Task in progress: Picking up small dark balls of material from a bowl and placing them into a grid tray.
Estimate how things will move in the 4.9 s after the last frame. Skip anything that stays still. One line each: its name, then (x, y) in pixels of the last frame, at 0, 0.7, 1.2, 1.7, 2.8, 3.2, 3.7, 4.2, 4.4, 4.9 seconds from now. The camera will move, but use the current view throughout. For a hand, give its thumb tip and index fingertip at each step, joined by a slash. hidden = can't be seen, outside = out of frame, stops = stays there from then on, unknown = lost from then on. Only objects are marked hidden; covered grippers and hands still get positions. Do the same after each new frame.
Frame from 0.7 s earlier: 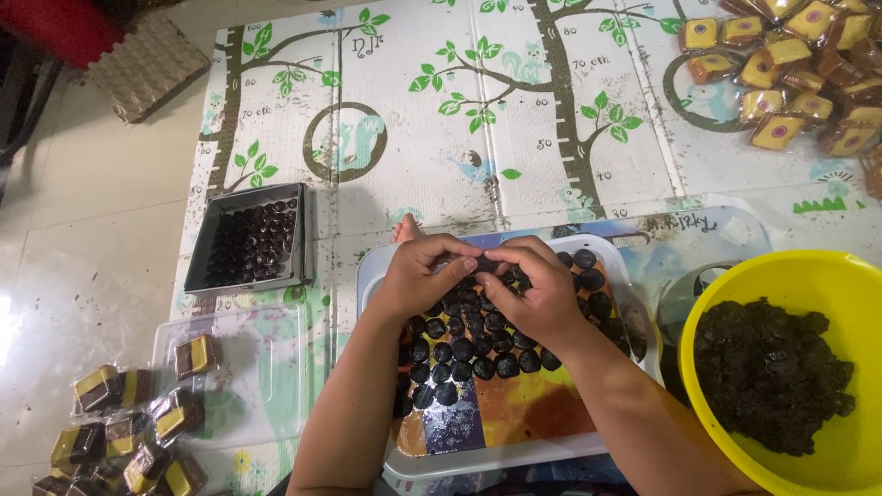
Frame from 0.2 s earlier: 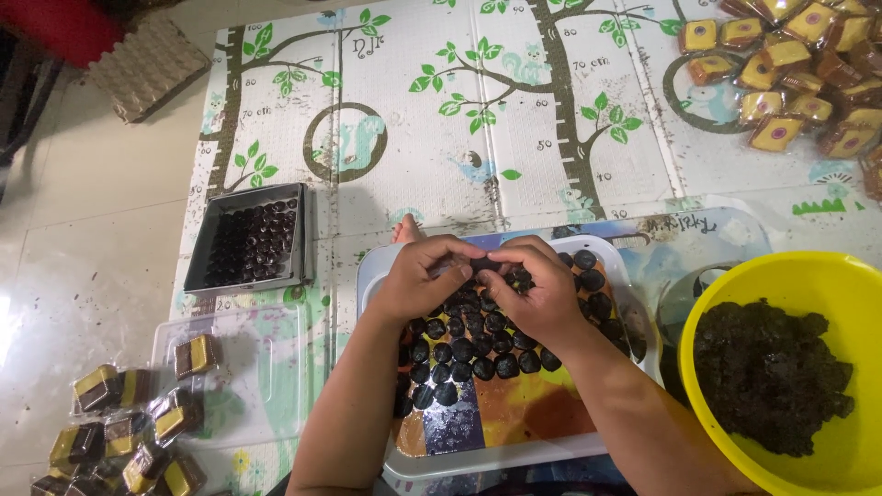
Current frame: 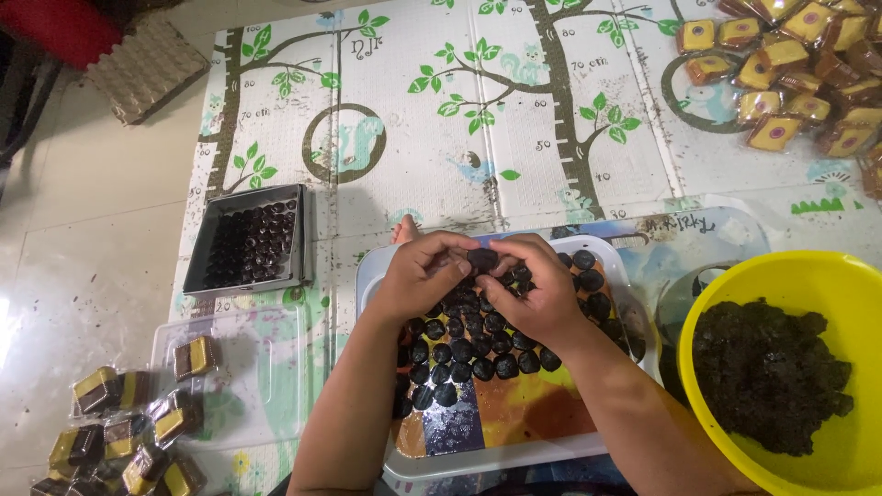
right hand: (483, 273)/(488, 243) (495, 266)/(486, 250) (488, 270)/(491, 246) (495, 261)/(497, 243) (488, 270)/(493, 244) (494, 267)/(493, 243) (487, 268)/(485, 242) (489, 268)/(484, 244) (490, 266)/(487, 241) (496, 260)/(495, 240)

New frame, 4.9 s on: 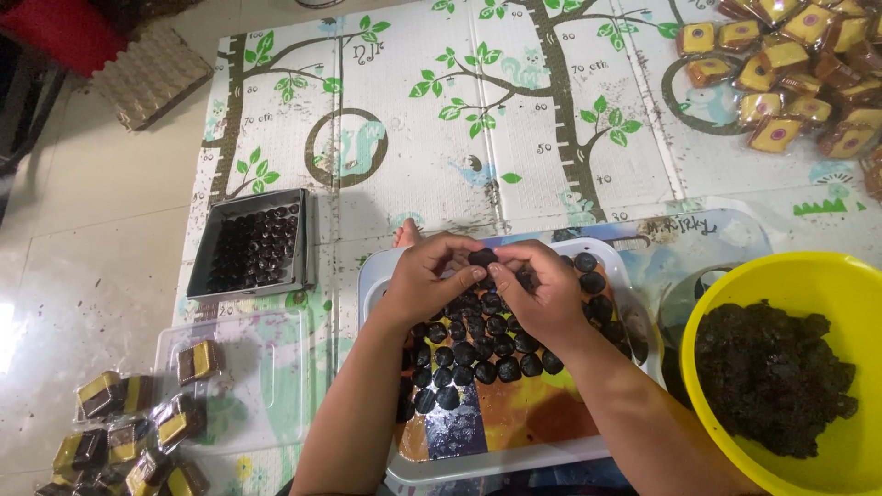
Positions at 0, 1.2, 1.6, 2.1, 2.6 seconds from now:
left hand: (478, 274)/(477, 247) (468, 259)/(472, 267) (479, 271)/(472, 292) (485, 277)/(478, 296) (488, 283)/(479, 284)
right hand: (496, 263)/(495, 244) (469, 289)/(475, 243) (472, 287)/(477, 243) (473, 286)/(470, 251) (484, 291)/(476, 253)

